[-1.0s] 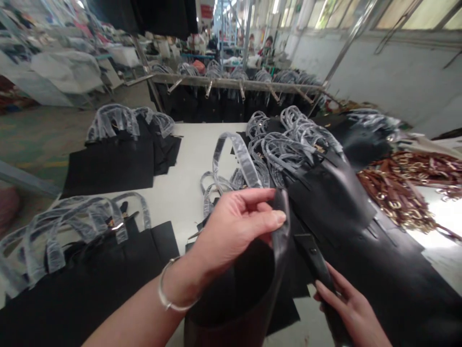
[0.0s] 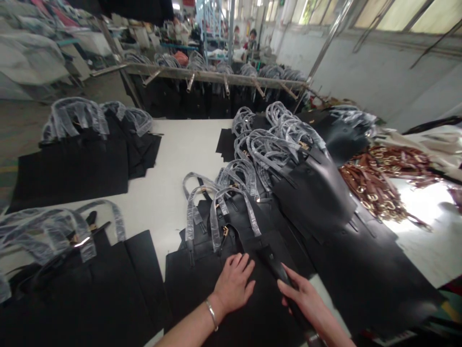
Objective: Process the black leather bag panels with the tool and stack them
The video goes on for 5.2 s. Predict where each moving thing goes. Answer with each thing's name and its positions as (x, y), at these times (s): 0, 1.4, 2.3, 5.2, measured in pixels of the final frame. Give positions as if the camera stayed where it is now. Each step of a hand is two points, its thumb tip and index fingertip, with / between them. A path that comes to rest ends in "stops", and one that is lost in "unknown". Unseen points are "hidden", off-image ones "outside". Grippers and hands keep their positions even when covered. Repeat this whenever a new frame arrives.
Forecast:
black electric trimmer: (287, 289) (282, 283) (257, 280) (269, 299)
left hand: (256, 281)/(256, 263) (249, 290)/(251, 272) (241, 305)/(248, 295) (206, 235)/(210, 235)
right hand: (277, 280)/(277, 265) (274, 279)/(275, 261) (248, 277)/(251, 257) (271, 313)/(267, 278)

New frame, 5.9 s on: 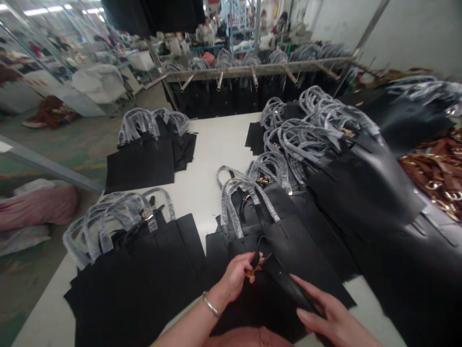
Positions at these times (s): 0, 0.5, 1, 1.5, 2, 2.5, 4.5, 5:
black electric trimmer: (295, 294) (293, 291) (292, 288) (302, 278) (300, 282) (291, 296) hidden (263, 259)
black leather bag panel with wrapped handle: (269, 281) (268, 277) (267, 273) (265, 280) (261, 283) (263, 281) (129, 290) (120, 274)

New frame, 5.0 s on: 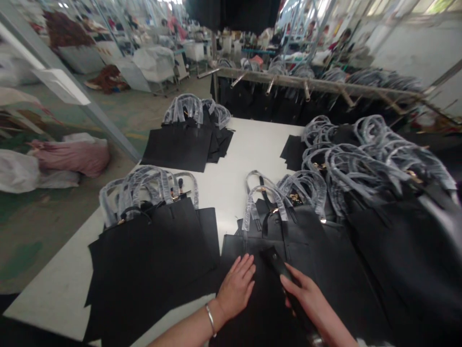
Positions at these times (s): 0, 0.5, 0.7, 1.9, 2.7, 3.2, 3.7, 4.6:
black electric trimmer: (287, 285) (263, 272) (255, 265) (313, 275) (338, 282) (330, 290) (321, 273) (336, 295)
black leather bag panel with wrapped handle: (266, 292) (266, 292) (266, 292) (266, 292) (266, 292) (266, 292) (272, 268) (274, 293)
left hand: (250, 282)/(259, 267) (258, 284)/(264, 268) (261, 287)/(266, 271) (248, 282)/(268, 270) (248, 281)/(268, 269) (266, 246)/(267, 238) (289, 229)/(286, 225) (279, 267)/(281, 275)
right hand: (278, 272)/(279, 261) (257, 265)/(258, 254) (247, 256)/(248, 246) (309, 249)/(309, 248) (328, 258)/(326, 256) (332, 291)/(327, 279) (327, 277)/(322, 266) (345, 304)/(336, 285)

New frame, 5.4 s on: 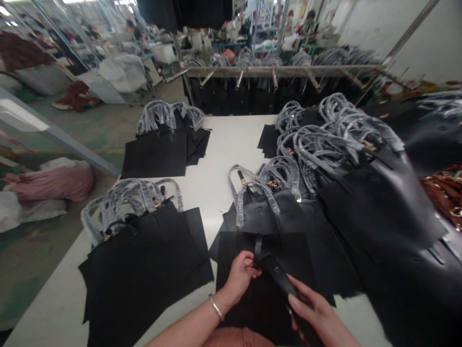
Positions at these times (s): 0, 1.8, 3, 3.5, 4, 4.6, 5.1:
black electric trimmer: (287, 291) (301, 307) hidden (323, 326) (322, 313) (355, 319) (339, 315)
black leather bag panel with wrapped handle: (263, 284) (263, 294) (257, 311) (262, 284) stops
left hand: (262, 270)/(256, 262) (240, 264)/(243, 258) (293, 258)/(289, 256) (263, 281)/(272, 269) (269, 283)/(274, 269) stops
right hand: (289, 293)/(284, 276) (302, 311)/(299, 291) unknown

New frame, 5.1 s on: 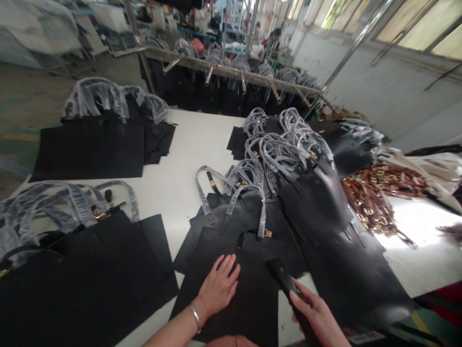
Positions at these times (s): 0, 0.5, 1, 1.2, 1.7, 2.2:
black electric trimmer: (292, 297) (260, 284) (255, 275) (251, 273) (231, 267) (221, 257)
left hand: (237, 282)/(241, 266) (235, 284)/(242, 269) (234, 283)/(240, 270) (233, 284)/(240, 276) (234, 286)/(238, 281) (234, 285)/(236, 281)
right hand: (289, 289)/(288, 278) (251, 270)/(252, 259) (243, 256)/(246, 249) (238, 262)/(242, 252) (218, 256)/(219, 247) (207, 242)/(210, 240)

